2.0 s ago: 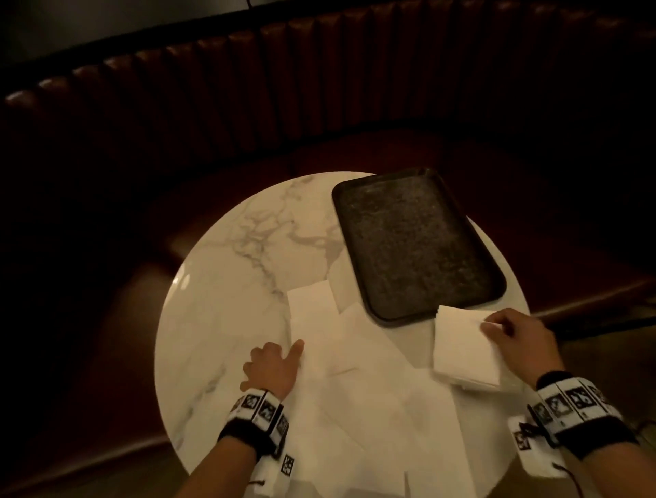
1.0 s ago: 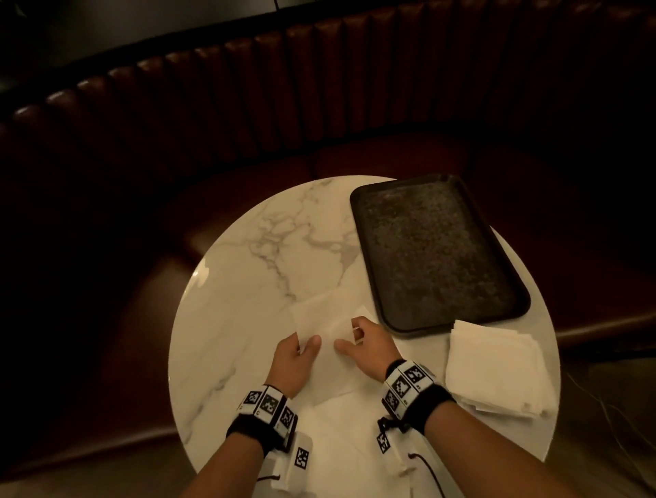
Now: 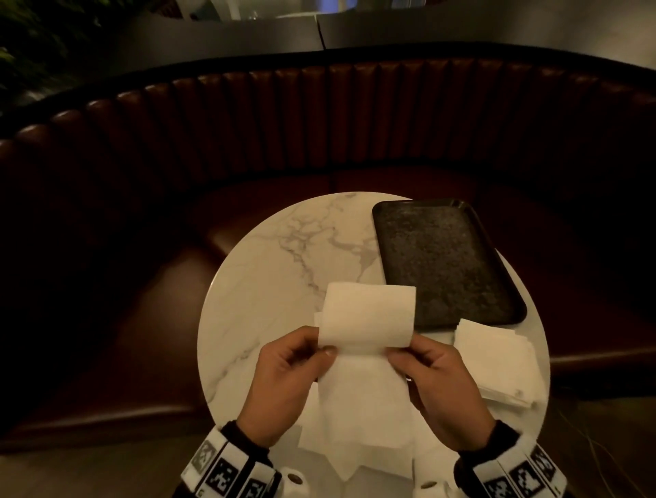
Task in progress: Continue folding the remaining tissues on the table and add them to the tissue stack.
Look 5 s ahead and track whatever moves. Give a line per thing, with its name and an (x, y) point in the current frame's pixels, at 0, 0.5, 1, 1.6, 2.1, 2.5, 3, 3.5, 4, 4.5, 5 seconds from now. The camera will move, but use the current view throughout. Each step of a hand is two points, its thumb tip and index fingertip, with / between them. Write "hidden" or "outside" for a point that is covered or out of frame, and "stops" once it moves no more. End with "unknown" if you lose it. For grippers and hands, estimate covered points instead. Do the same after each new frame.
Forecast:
white paper tissue: (366, 361) (370, 401) (382, 405) (382, 398) (486, 354) (491, 356) stops
white paper tissue: hidden hidden hidden hidden hidden hidden (362, 364) (373, 347) (345, 372) (349, 390) (350, 387)
left hand: (332, 352)/(341, 342) (314, 334)/(337, 335) (374, 355)/(374, 360) (360, 353)/(371, 361) (351, 341)/(336, 338) (356, 341)/(344, 312) (364, 340)/(362, 335) (316, 300)/(341, 321) (326, 359)/(336, 339) (308, 349)/(318, 348) (335, 341)/(338, 346)
right hand: (389, 351)/(372, 333) (407, 359)/(391, 370) (381, 354)/(376, 355) (402, 365)/(398, 363) (503, 339)/(506, 342) (506, 339)/(516, 327) (375, 357)/(381, 329) (386, 333)/(377, 324) (370, 362)/(355, 356) (383, 353)/(366, 354) (383, 346)/(363, 350)

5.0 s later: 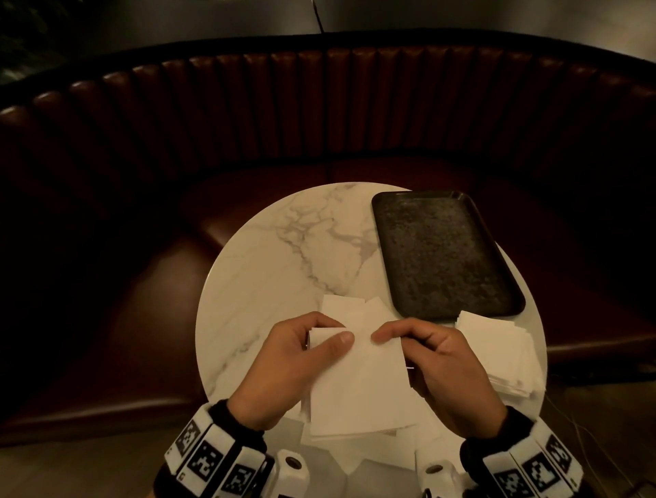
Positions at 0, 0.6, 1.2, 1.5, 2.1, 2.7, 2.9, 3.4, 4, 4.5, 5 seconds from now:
white paper tissue: (361, 381) (361, 389) (376, 396) (473, 348) (496, 344) stops
white paper tissue: (377, 312) (377, 312) (377, 312) (377, 312) (377, 312) (392, 334) (409, 348) (379, 358) (372, 386) (389, 382) (426, 370)
left hand: (347, 336)/(348, 340) (353, 337)/(357, 349) (350, 349)/(360, 365) (315, 352)/(317, 358) (364, 352)/(352, 330) (371, 366)/(360, 354) (384, 332)/(392, 364) (355, 345)/(354, 347) (317, 341)/(334, 337) (327, 318)/(354, 321) (413, 329)/(404, 339)
right hand: (393, 339)/(374, 344) (356, 341)/(354, 342) (398, 358)/(394, 364) (495, 323)/(492, 323) (438, 332)/(431, 325) (398, 348)/(406, 337) (404, 347)/(417, 332) (394, 356)/(386, 339) (405, 339)/(393, 352) (426, 347)/(409, 352) (439, 331)/(430, 318)

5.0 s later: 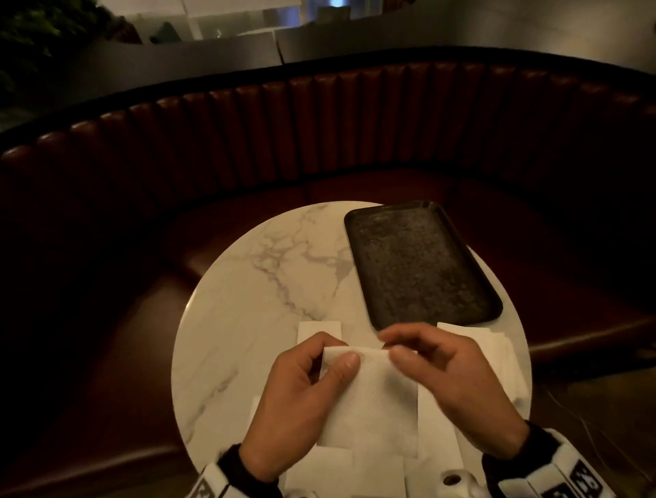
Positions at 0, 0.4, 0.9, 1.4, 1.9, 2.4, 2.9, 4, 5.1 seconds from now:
white paper tissue: (371, 401) (374, 400) (338, 423) (450, 353) (470, 355) stops
white paper tissue: (318, 330) (318, 330) (318, 330) (318, 330) (318, 330) (326, 340) (301, 407) (324, 413) (333, 412)
left hand: (358, 358)/(355, 368) (361, 347)/(361, 369) (317, 375)/(327, 392) (303, 352)/(297, 360) (320, 354)/(299, 340) (326, 335)/(327, 320) (286, 398)/(288, 381) (254, 338)/(299, 346) (314, 369)/(322, 383)
right hand: (386, 356)/(379, 343) (382, 353)/(377, 355) (347, 384)/(346, 381) (462, 336)/(467, 333) (490, 341)/(511, 328) (348, 359)/(352, 334) (324, 387)/(308, 379) (349, 372)/(341, 380) (365, 364)/(359, 368)

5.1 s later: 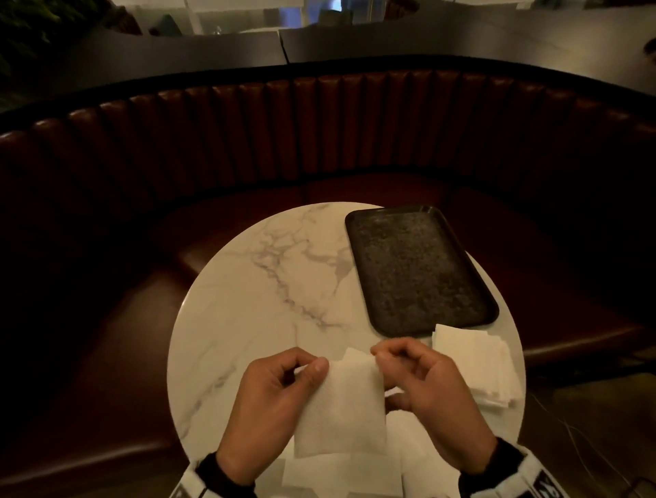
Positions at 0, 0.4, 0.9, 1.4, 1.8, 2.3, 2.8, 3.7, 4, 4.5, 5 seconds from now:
white paper tissue: (342, 408) (417, 400) (467, 353) stops
white paper tissue: hidden hidden hidden (321, 441) (321, 441) (321, 441) (322, 440) (325, 389) (330, 391) (350, 425) (362, 413)
left hand: (327, 364)/(333, 378) (303, 394)/(306, 395) (361, 407)/(329, 378) (307, 439)/(300, 398) (304, 449)/(291, 401) (296, 432)/(301, 393) (299, 429)/(302, 401) (306, 381)/(307, 373) (302, 388)/(304, 383) (296, 386)/(306, 376) (318, 349)/(331, 361)
right hand: (375, 361)/(369, 364) (429, 368)/(427, 375) (482, 344)/(495, 327) (347, 420)/(351, 390) (336, 409)/(337, 409) (343, 421)/(344, 399) (341, 409)/(338, 388) (334, 389)/(323, 374) (346, 381)/(331, 370) (375, 371)/(359, 384) (396, 370)/(377, 392)

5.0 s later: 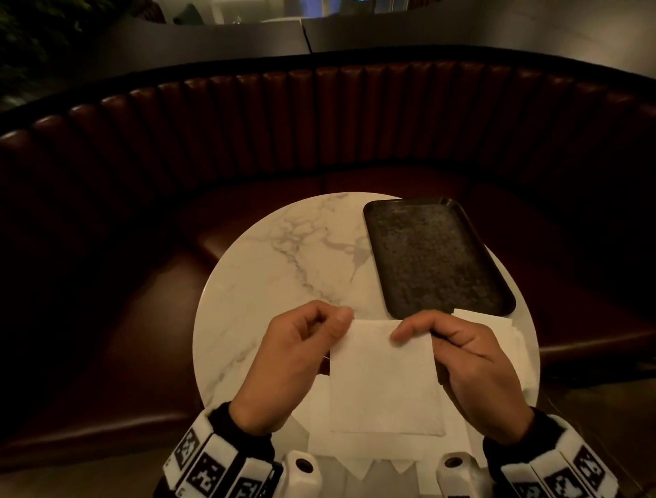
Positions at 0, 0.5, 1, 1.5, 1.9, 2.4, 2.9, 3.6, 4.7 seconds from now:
white paper tissue: (384, 377) (370, 394) (389, 406) (481, 338) (487, 338) stops
white paper tissue: hidden hidden hidden (371, 389) (371, 389) (367, 368) (342, 388) (344, 320) (373, 365)
left hand: (347, 315)/(356, 329) (351, 343)/(360, 346) (378, 358)/(380, 367) (349, 373)/(344, 354) (380, 369)/(386, 335) (371, 351)/(366, 342) (327, 336)/(338, 323) (333, 308)/(328, 295) (324, 314)/(350, 308)
right hand: (416, 341)/(399, 358) (366, 344)/(360, 340) (390, 375)/(389, 374) (489, 318)/(489, 320) (503, 319)/(507, 308) (477, 356)/(476, 342) (365, 362)/(364, 348) (352, 319)/(340, 305) (409, 332)/(395, 345)

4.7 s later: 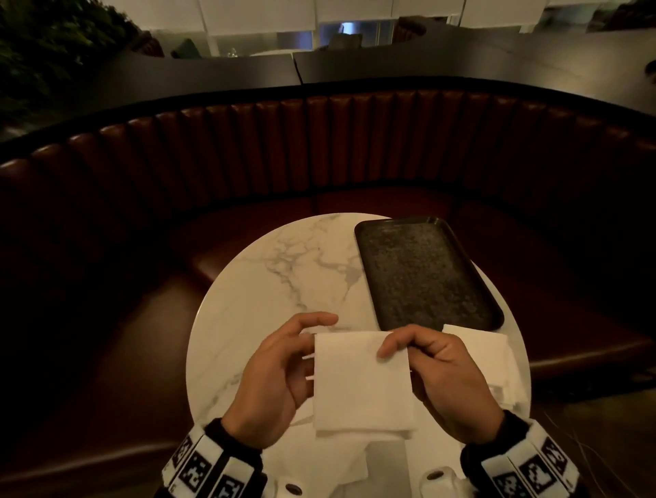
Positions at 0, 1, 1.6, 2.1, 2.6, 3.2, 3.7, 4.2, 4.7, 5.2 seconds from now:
white paper tissue: (363, 382) (380, 377) (415, 375) (473, 352) stops
white paper tissue: hidden hidden (307, 376) (307, 376) (328, 343) (345, 310) (314, 359) (313, 406) (329, 376) (338, 365)
left hand: (315, 333)/(340, 326) (366, 335)/(364, 341) (374, 341)/(382, 349) (324, 377)/(312, 351) (316, 363)/(306, 360) (327, 332)/(330, 327) (310, 351)/(320, 343) (307, 345)/(317, 333) (329, 330)/(330, 345) (334, 330)/(340, 342)
right hand: (397, 349)/(383, 362) (382, 334)/(374, 329) (430, 349)/(427, 353) (488, 334)/(490, 334) (461, 338)/(461, 329) (350, 340)/(341, 330) (360, 345)/(350, 335) (370, 349)/(360, 358) (381, 347)/(366, 357) (350, 338)/(347, 339)

